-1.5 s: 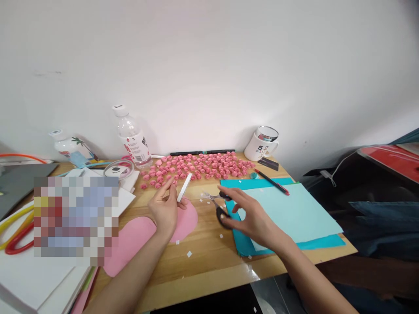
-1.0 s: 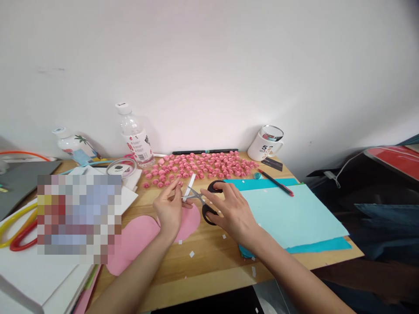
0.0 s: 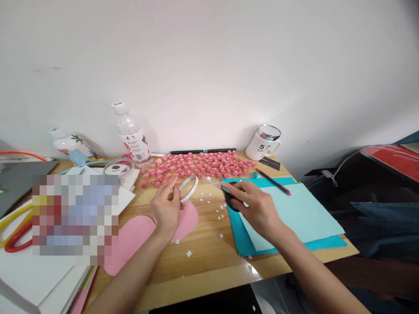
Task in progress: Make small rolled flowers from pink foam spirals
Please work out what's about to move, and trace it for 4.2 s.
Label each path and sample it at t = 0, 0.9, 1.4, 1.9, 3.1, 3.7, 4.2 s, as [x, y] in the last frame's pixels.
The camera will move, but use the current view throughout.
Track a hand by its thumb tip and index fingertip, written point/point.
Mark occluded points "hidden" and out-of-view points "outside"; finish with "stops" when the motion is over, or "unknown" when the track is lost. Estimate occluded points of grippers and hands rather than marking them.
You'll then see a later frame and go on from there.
black-handled scissors: [225, 191] [233, 200] [237, 199] [241, 199] stops
thin roll of white tape: [189, 188] [196, 203] [196, 199] stops
small rolled pink flower: [177, 182] [197, 191] [197, 191] [198, 191] [203, 197] stops
left hand: [178, 187]/[180, 178] [199, 193]/[200, 189] [198, 192]/[199, 189] [199, 193]/[200, 189] [203, 197]/[206, 195] stops
right hand: [233, 199]/[219, 188] [237, 195]/[232, 198] [227, 198]/[227, 203] [230, 194]/[233, 199] [208, 197]/[209, 201] [208, 199]/[208, 202] [206, 195]/[210, 187]

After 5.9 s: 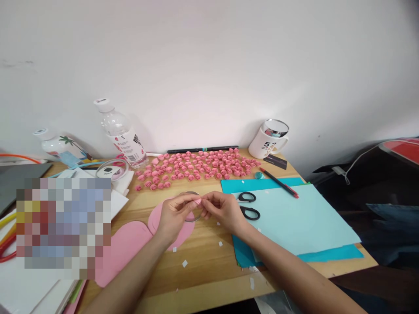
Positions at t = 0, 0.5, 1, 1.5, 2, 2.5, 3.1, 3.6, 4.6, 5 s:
small rolled pink flower: [198, 201] [199, 203] [198, 201] [199, 202] [199, 202] [198, 202] [190, 194] [196, 198] stops
left hand: [199, 203]/[201, 200] [200, 204]/[202, 201] [200, 203]/[201, 200] [200, 204]/[201, 201] [200, 204]/[201, 201] [199, 204]/[201, 201] [191, 196]/[190, 190] [195, 200]/[197, 194] [195, 199]/[196, 192] [196, 200]/[196, 196]
right hand: [200, 201]/[201, 205] [201, 204]/[200, 206] [201, 203]/[201, 207] [201, 204]/[202, 208] [200, 203]/[202, 207] [201, 202]/[202, 207] [206, 196]/[211, 207] [205, 203]/[199, 200] stops

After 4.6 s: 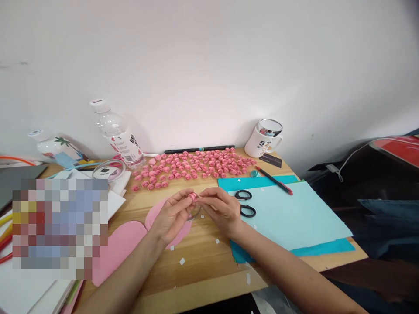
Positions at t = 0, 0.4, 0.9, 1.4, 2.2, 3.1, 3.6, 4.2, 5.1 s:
left hand: [192, 198]/[192, 191] [192, 198]/[193, 194] [195, 200]/[196, 196] [198, 205]/[198, 203] [198, 202]/[195, 197] [196, 201]/[196, 196] [194, 199]/[194, 194] [192, 198]/[193, 194] [193, 201]/[197, 198]

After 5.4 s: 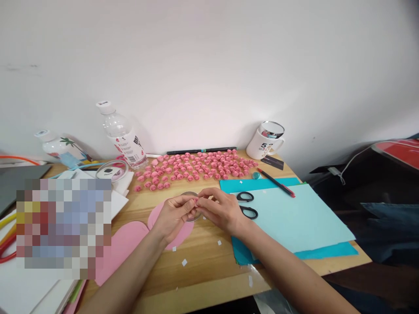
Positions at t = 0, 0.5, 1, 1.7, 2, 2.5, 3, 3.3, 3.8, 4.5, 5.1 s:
small rolled pink flower: [196, 201] [194, 202] [186, 191] [175, 184] [173, 183] [173, 183] [176, 182] [177, 188] [178, 190] [183, 191] [182, 191]
left hand: [196, 202]/[199, 201] [194, 201]/[195, 203] [182, 192]/[184, 191] [146, 181]/[151, 186] [148, 182]/[152, 186] [145, 184]/[146, 181] [168, 182]/[174, 186] [178, 190]/[182, 190] [179, 190]/[182, 190] [184, 194]/[184, 189] [184, 197]/[183, 192]
right hand: [201, 206]/[196, 204] [197, 207]/[196, 193] [192, 195]/[188, 185] [173, 187]/[175, 186] [176, 186]/[177, 182] [176, 187]/[175, 187] [178, 184]/[179, 181] [181, 189]/[181, 190] [181, 192]/[183, 193] [184, 196]/[183, 200] [188, 197]/[181, 196]

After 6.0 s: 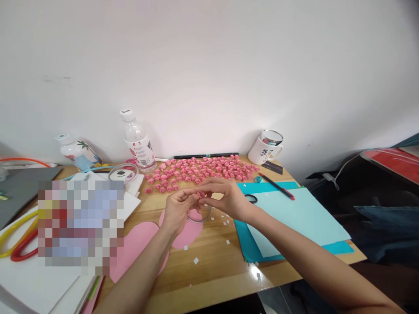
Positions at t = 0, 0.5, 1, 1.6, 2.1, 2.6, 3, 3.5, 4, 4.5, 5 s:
thin roll of white tape: [199, 208] [199, 208] [199, 208] [199, 208] [197, 208] [213, 200] [224, 199] [227, 195] stops
small rolled pink flower: [200, 195] [195, 183] [181, 185] [183, 183] hidden hidden hidden hidden hidden hidden hidden
pink foam spiral: [188, 222] [188, 222] [188, 222] [188, 222] [188, 222] [188, 222] [188, 222] [185, 214] [186, 215] [189, 214] [197, 210]
left hand: [201, 195]/[199, 195] [176, 180]/[177, 182] [157, 183]/[155, 181] [160, 183]/[158, 182] [162, 184]/[159, 183] [180, 187]/[180, 183] [180, 205]/[184, 203] [180, 205]/[183, 203] [182, 205]/[183, 204] [186, 206]/[188, 208] [200, 202]/[196, 202]
right hand: [201, 200]/[194, 194] [193, 188]/[189, 186] [180, 189]/[183, 186] [189, 185]/[183, 187] [201, 207]/[201, 205] [221, 209]/[218, 211] [218, 204]/[214, 205] [209, 205]/[204, 206] [208, 207]/[204, 209] [207, 208]/[202, 208] [205, 208]/[204, 204]

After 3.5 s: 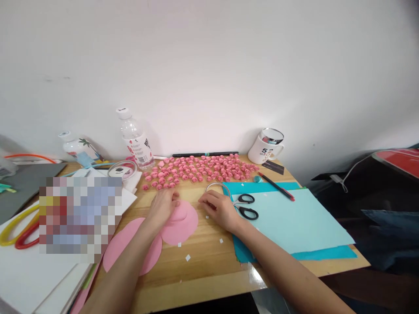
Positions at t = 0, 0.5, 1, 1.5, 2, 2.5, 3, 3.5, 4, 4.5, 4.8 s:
pink foam spiral: [179, 212] [180, 213] [183, 212] [190, 208] [203, 191] [201, 220] [202, 207] [193, 213] [194, 206] [192, 208] [194, 214]
left hand: [176, 203]/[178, 201] [177, 203]/[179, 202] [181, 204]/[183, 206] [194, 201]/[190, 200] [178, 181]/[181, 193] [185, 184]/[188, 189] [199, 199]/[200, 210] [192, 196]/[192, 189] [192, 192]/[191, 185] [193, 194]/[192, 197] [200, 199]/[198, 202]
right hand: [204, 203]/[199, 204] [202, 205]/[198, 207] [201, 206]/[196, 206] [199, 206]/[198, 202] [212, 190]/[213, 182] [206, 214]/[198, 202] [209, 201]/[202, 191] [199, 214]/[193, 203] [202, 208]/[198, 201] [208, 198]/[199, 196] [205, 201]/[201, 199]

